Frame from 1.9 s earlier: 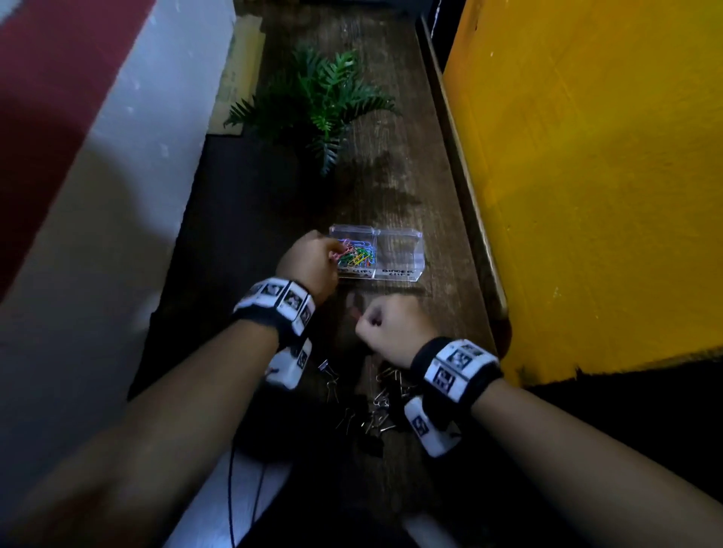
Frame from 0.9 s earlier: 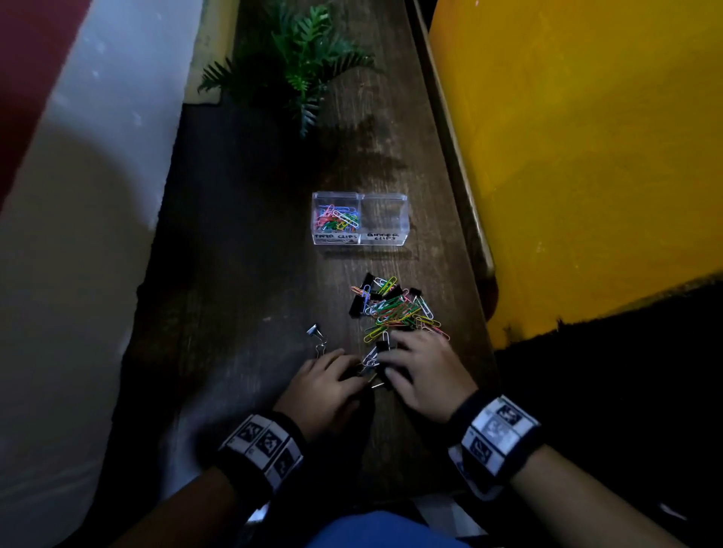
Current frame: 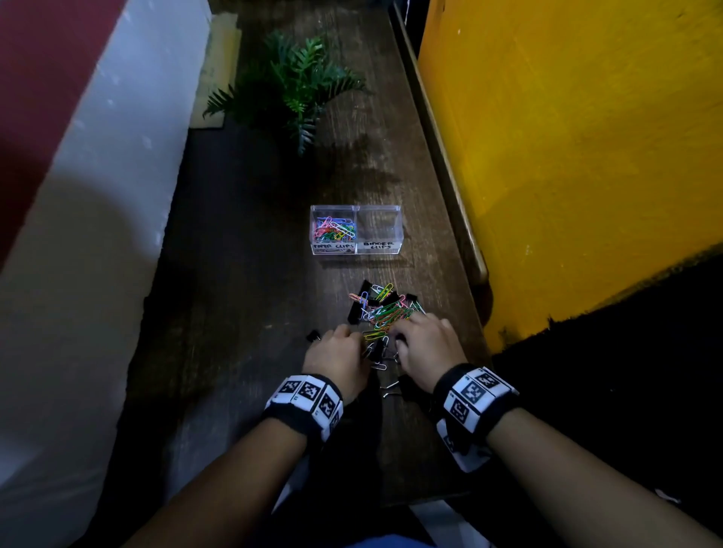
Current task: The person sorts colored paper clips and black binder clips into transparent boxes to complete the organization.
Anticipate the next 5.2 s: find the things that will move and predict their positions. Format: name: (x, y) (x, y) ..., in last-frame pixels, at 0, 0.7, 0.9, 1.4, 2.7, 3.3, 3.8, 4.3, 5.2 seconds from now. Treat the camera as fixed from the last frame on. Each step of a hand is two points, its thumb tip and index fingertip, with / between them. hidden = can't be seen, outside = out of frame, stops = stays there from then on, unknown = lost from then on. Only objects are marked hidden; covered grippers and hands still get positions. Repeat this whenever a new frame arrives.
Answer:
white paper clip: hidden hidden (385, 359) hidden (392, 254) (332, 226) hidden hidden hidden
left hand: (367, 356)/(361, 342) (364, 349)/(358, 346) (362, 349)/(358, 348) (348, 329)/(350, 315) (331, 218)/(334, 217) (328, 312)/(329, 305) (363, 362)/(381, 340) (346, 365)/(356, 356) (348, 359)/(359, 344)
right hand: (398, 342)/(390, 334) (394, 397)/(388, 377) (394, 366)/(391, 363) (378, 347)/(380, 344) (396, 262)/(400, 269) (336, 226)/(339, 229) (440, 302)/(436, 298) (448, 345)/(444, 342) (448, 340)/(447, 335)

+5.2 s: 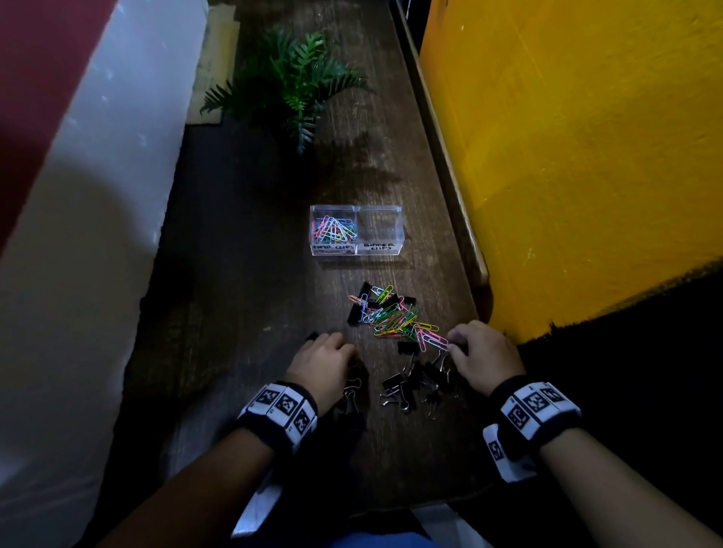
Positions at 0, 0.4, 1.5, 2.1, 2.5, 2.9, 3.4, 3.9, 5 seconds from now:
pink and white paper clips: (434, 338) (430, 337) (343, 224) hidden hidden hidden hidden hidden hidden
black binder clip: (355, 315) (355, 315) hidden (349, 294) (339, 310) (338, 313) (337, 317) hidden hidden
left hand: (347, 362)/(358, 346) (349, 360)/(356, 342) (329, 274)/(339, 265) (352, 338)/(374, 317) (336, 341)/(349, 315) (354, 319)/(352, 307) (331, 322)/(336, 308) (360, 320)/(361, 316) (347, 317)/(348, 313)
right hand: (448, 344)/(447, 338) (435, 337)/(441, 340) (346, 225)/(352, 234) (418, 365)/(430, 329) (402, 350)/(404, 317) (406, 337)/(405, 313) (423, 332)/(418, 324) (422, 340)/(422, 337) (406, 342)/(423, 342)

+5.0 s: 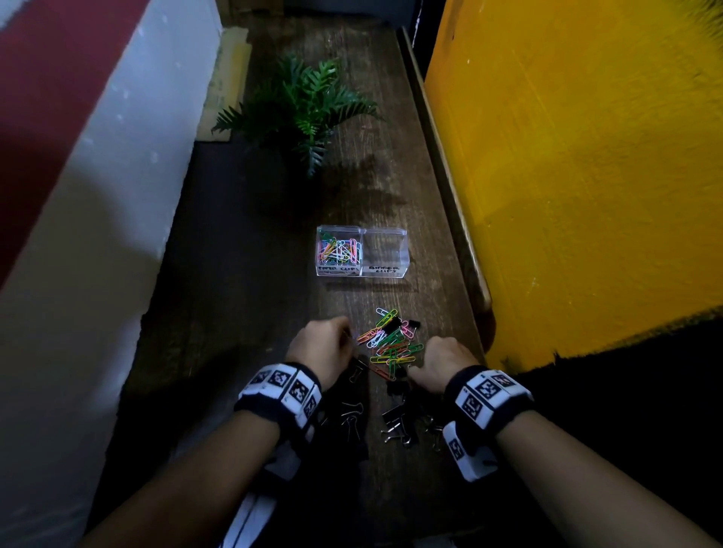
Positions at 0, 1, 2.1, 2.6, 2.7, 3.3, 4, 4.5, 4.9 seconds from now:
yellow and pink paper clips: hidden hidden hidden hidden hidden (402, 355) (369, 260) (359, 253) (352, 248)
left hand: (351, 341)/(352, 336) (305, 326)/(306, 312) (377, 376)/(386, 363) (374, 381)/(376, 366) (373, 382)/(374, 369) (351, 373)/(360, 364) (343, 237)/(336, 239) (341, 240)/(336, 225) (334, 248)/(337, 249)
right hand: (409, 367)/(427, 368) (417, 357)/(426, 360) (433, 322)/(432, 327) (415, 336)/(412, 338) (410, 350)/(407, 350) (411, 359)/(413, 359) (372, 262)/(378, 260) (351, 239)/(350, 236) (356, 261)/(354, 266)

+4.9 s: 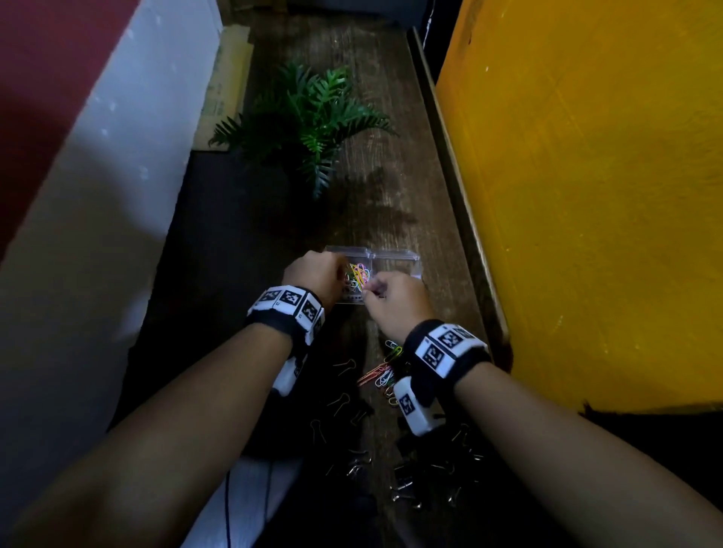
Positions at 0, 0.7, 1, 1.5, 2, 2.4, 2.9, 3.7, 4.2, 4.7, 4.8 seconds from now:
orange and pink paper clips: (373, 374) (373, 374) (374, 371) (375, 365) (351, 319) (340, 276) (349, 271) hidden hidden hidden hidden
white paper clip: hidden (384, 376) (384, 376) (384, 376) (384, 376) (384, 376) (384, 376) (387, 369) (376, 372) (359, 362) (355, 353)
left hand: (340, 276)/(344, 277) (365, 391)/(362, 386) (370, 374)/(365, 367) (360, 379)/(360, 376) (342, 333)/(337, 338) (334, 285)/(330, 292) (351, 276)/(344, 278) (384, 377)/(376, 373) (369, 378)/(360, 379) (354, 372)/(342, 371) (351, 363)/(340, 362)
right hand: (364, 293)/(363, 298) (417, 403)/(412, 389) (410, 417)/(409, 409) (413, 410)/(413, 401) (412, 356)/(414, 366) (370, 283)/(374, 296) (398, 273)/(393, 281) (413, 370)/(415, 368) (421, 369)/(421, 364) (399, 345)/(402, 346) (399, 346)/(402, 350)

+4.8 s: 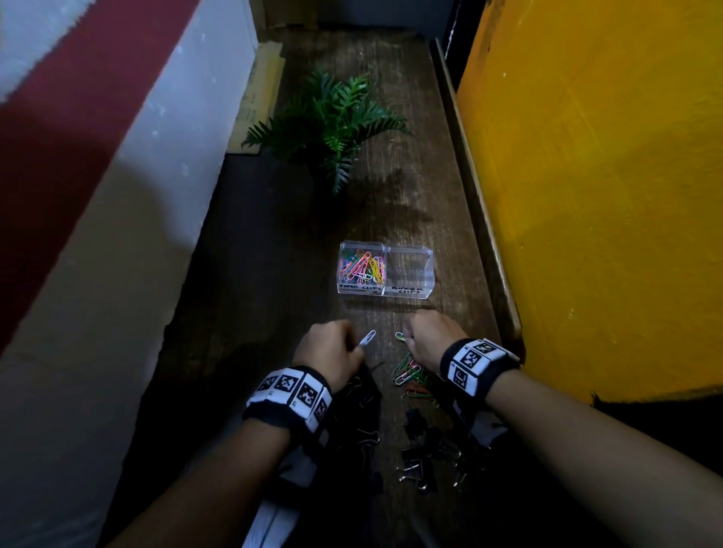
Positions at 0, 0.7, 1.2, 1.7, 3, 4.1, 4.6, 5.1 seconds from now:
white paper clip: (367, 338) (352, 256) hidden hidden hidden hidden hidden hidden
green and white paper clips: (401, 337) (395, 329) (377, 254) hidden hidden hidden hidden hidden
pink paper clip: hidden hidden hidden (420, 358) (420, 358) hidden (389, 281) (357, 265)
pink paper clip: hidden hidden hidden hidden (442, 375) (441, 378) (427, 320) (366, 261)
left hand: (363, 346)/(353, 346) (351, 263)/(347, 264) (358, 284)/(360, 273) (356, 298)/(359, 272) (372, 361)/(374, 355) (429, 349)/(415, 343) (388, 287)/(383, 292) (352, 278)/(352, 264)
right hand: (411, 335)/(413, 339) (399, 333)/(398, 335) (375, 260)/(382, 255) (428, 282)/(429, 279) (459, 396)/(449, 381) (450, 378)/(451, 380) (429, 330)/(433, 336) (376, 262)/(374, 271)

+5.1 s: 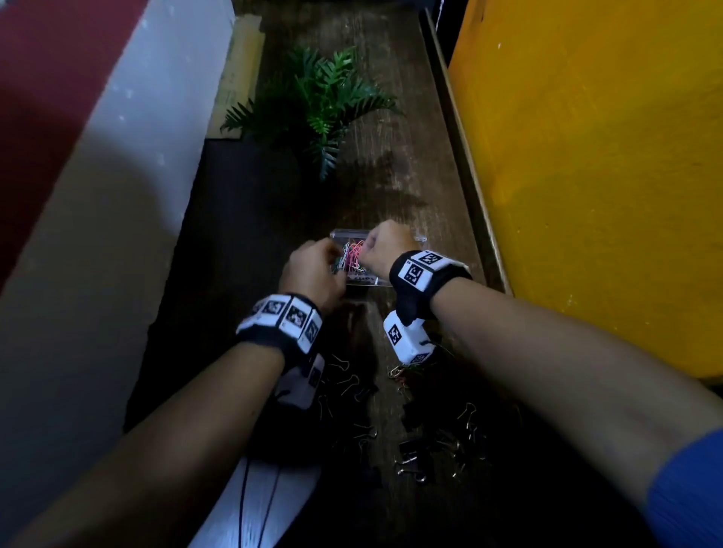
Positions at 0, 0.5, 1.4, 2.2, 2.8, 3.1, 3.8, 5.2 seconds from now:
orange paper clips: (419, 384) (419, 384) (377, 349) (346, 240) hidden hidden hidden hidden
white and green paper clips: hidden hidden (395, 361) (388, 279) (369, 249) hidden hidden hidden
green paper clips: hidden hidden hidden hidden hidden hidden (425, 383) (363, 266)
left hand: (343, 269)/(343, 254) (402, 366)/(400, 357) (370, 341)/(370, 344) (341, 238)/(339, 244) (354, 267)/(350, 265) (353, 269)/(343, 256) (361, 299)/(363, 263) (362, 278)/(364, 261)
right hand: (368, 252)/(367, 261) (416, 304)/(403, 299) (403, 368)/(393, 345) (389, 287)/(389, 299) (369, 244)/(377, 253) (372, 240)/(369, 246) (437, 294)/(428, 285) (364, 262)/(368, 263)

